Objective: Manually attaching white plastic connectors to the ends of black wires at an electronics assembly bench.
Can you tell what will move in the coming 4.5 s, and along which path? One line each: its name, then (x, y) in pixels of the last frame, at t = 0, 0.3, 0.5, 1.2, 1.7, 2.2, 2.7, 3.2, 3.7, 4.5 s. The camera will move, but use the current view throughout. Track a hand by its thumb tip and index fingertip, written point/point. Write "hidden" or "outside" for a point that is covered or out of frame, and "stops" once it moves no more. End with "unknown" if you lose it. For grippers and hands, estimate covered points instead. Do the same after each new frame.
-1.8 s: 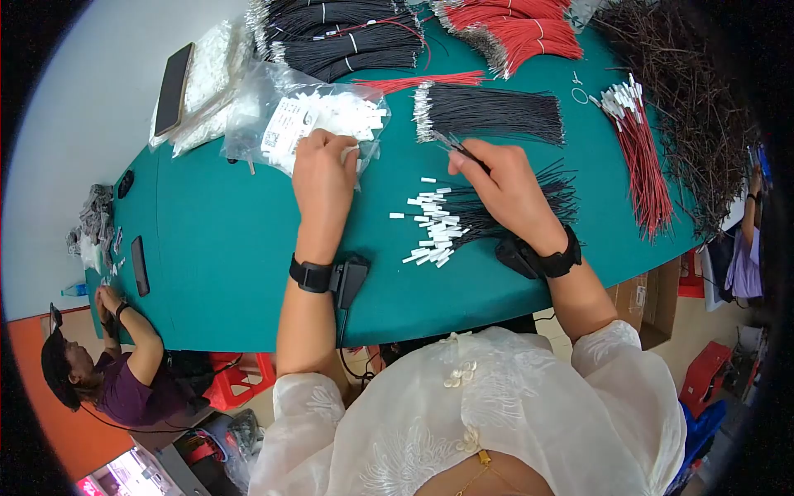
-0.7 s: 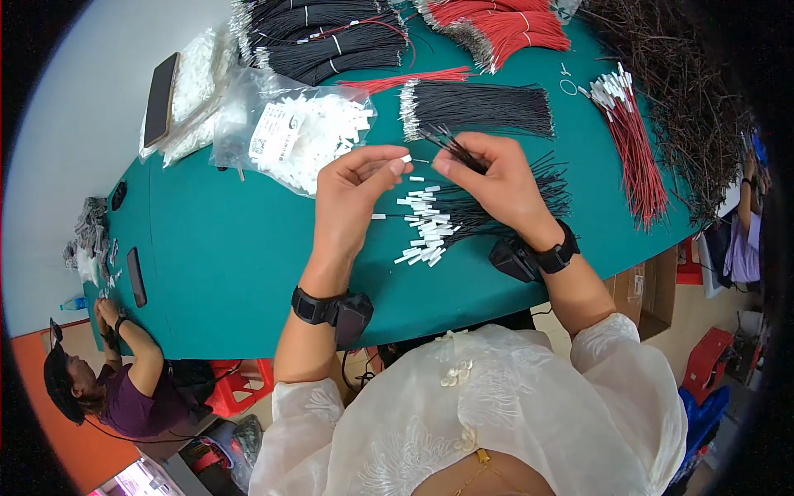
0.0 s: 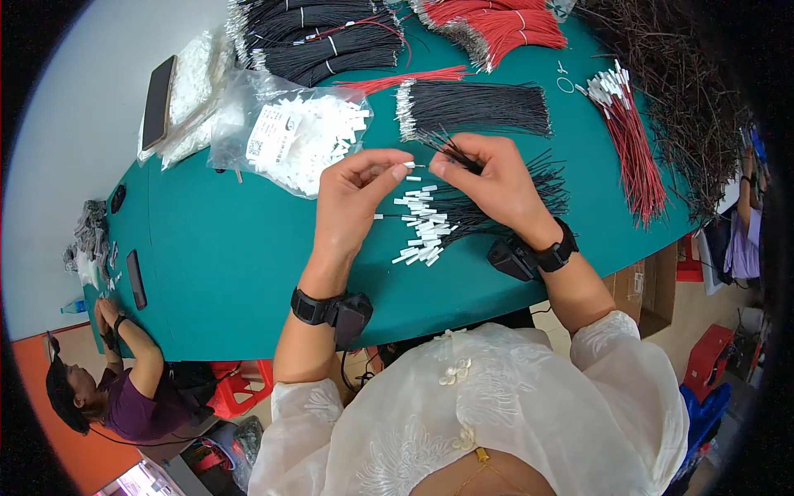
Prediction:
left hand: (403, 169)/(405, 156) (408, 172)/(412, 160) (408, 172)/(410, 161) (413, 175)/(416, 164) (411, 173)/(410, 165) (354, 152)/(351, 143) (364, 153)/(357, 150) (352, 156)/(349, 149) (347, 158)/(345, 154) (346, 143)/(346, 136)
right hand: (436, 168)/(448, 168) (434, 172)/(445, 167) (433, 172)/(444, 167) (436, 170)/(450, 166) (442, 161)/(449, 167) (441, 151)/(448, 157) (436, 154)/(445, 156) (432, 161)/(444, 164) stops

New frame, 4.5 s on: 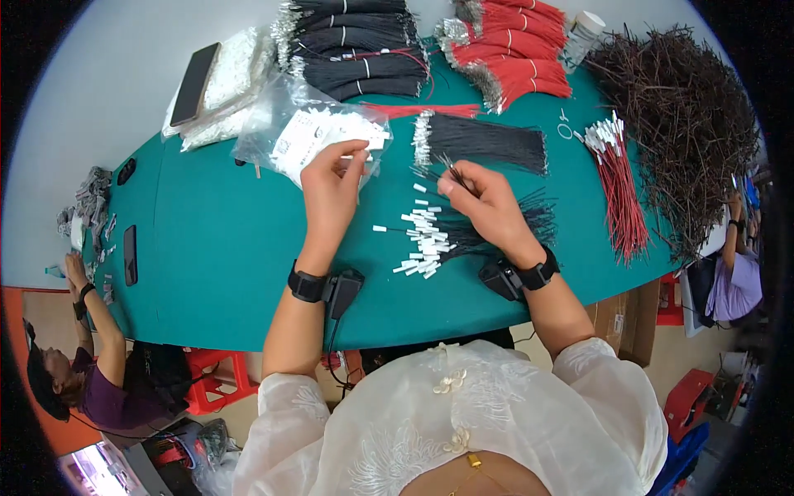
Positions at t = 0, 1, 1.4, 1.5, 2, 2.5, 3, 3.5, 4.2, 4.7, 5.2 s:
white plastic connector: (370, 146) (423, 188) (423, 187) (424, 185) (417, 176) (420, 179) (421, 180) (419, 182) (425, 189) (430, 192) (434, 193)
left hand: (366, 159)/(366, 153) (421, 189)/(422, 186) (419, 189)/(422, 184) (418, 187)/(423, 180) (413, 182)/(419, 167) (411, 181)/(418, 173) (414, 182)/(416, 171) (416, 187)/(416, 174) (420, 193)/(420, 181) (424, 196)/(423, 185) (427, 197)/(427, 187)

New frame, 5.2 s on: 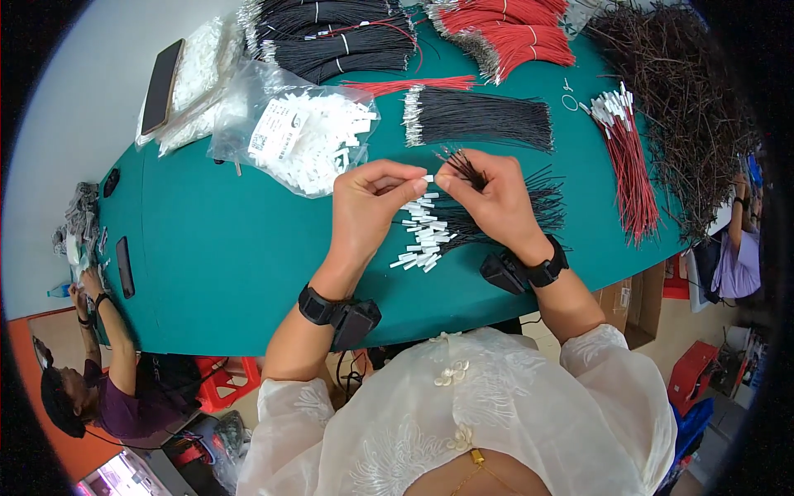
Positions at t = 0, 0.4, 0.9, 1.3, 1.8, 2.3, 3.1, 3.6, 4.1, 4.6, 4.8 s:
small bunch of black wires: (466, 170) (465, 146) (455, 160) (468, 165) (480, 168) (477, 167) (477, 166) (473, 168) (469, 173) (468, 147) (463, 152)
white plastic connector: hidden hidden (359, 150) (394, 162) (401, 167) (404, 167) (406, 169) (413, 176) (423, 181) (432, 196) (431, 195)
left hand: (421, 184)/(419, 172) (407, 189)/(401, 179) (358, 161)/(353, 153) (393, 169)/(387, 155) (398, 170)/(395, 161) (399, 171)/(396, 162) (402, 174)/(400, 163) (409, 180)/(405, 169) (418, 187)/(414, 178) (420, 202)/(418, 195) (368, 165)/(367, 156)
right hand: (442, 179)/(449, 180) (456, 150)/(459, 158) (442, 165)/(450, 170) (438, 176)/(443, 176) (442, 177)/(441, 166) (441, 175)/(443, 173) (444, 177)/(445, 177) (443, 179)/(444, 178) (440, 183)/(445, 178) (459, 150)/(460, 160) (454, 157)/(459, 171)

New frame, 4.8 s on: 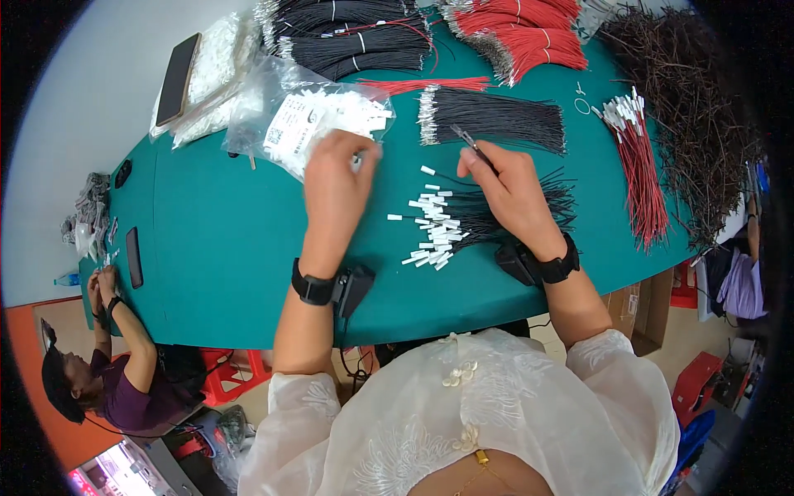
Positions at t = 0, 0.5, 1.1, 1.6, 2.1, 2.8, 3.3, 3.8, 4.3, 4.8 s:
small bunch of black wires: (479, 151) (475, 160) (482, 164) (474, 168) (489, 162) (481, 167) (484, 167) (482, 170) (475, 152) (467, 153)
white plastic connector: hidden hidden (420, 155) (429, 172) (424, 163) (432, 169) (436, 172) (439, 174) hidden hidden
left hand: (384, 162)/(383, 153) (354, 152)/(353, 145) (413, 164)/(414, 149) (422, 175)/(427, 167) (419, 168)/(428, 153) (429, 174)/(430, 163) unknown
right hand: (470, 155)/(474, 170) (457, 166)/(460, 167) (454, 172)/(455, 171) (449, 178)/(452, 175) (458, 168)/(462, 169) (453, 173)/(460, 174) (454, 172)/(460, 175) (456, 174)/(459, 176) (470, 156)/(467, 162) (458, 166)/(455, 170)

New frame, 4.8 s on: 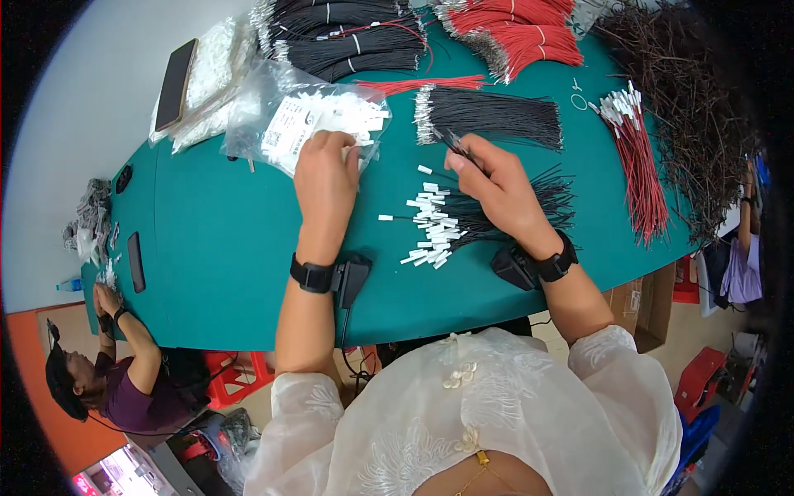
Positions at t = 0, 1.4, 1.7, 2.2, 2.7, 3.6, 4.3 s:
small bunch of black wires: (463, 151) (475, 159) (478, 157) (479, 156) (479, 157) (480, 157) (476, 166)
white plastic connector: hidden (408, 155) (418, 159) (416, 160) (418, 161) (421, 162) (431, 171)
left hand: (354, 150)/(353, 138) (411, 160)/(415, 145) (415, 166)/(417, 145) (415, 163)/(416, 147) (412, 163)/(414, 151) (417, 168)/(414, 154) (426, 178)/(423, 164)

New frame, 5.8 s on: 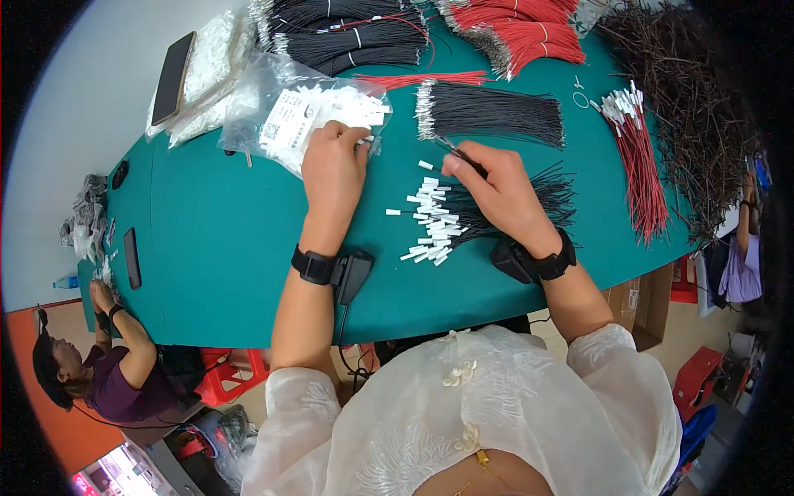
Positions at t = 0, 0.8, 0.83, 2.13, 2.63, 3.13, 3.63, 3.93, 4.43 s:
small bunch of black wires: (465, 157) (491, 160) (491, 160) (488, 154) (486, 154) (482, 158) (483, 160) (483, 152) (482, 134)
white plastic connector: hidden (418, 157) (418, 158) (429, 163) (437, 168) (437, 166) (437, 165) (433, 165) hidden
left hand: (362, 142)/(362, 135) (409, 157)/(416, 149) (409, 157)/(416, 149) (422, 171)/(417, 157) (429, 175)/(425, 163) unknown
right hand: (453, 159)/(460, 170) (451, 171)/(453, 166) (451, 172)/(453, 166) (454, 164)/(458, 165) (454, 163)/(459, 162) (453, 164)/(458, 164) (454, 167)/(458, 168) (459, 158)/(460, 166) (476, 140)/(476, 159)

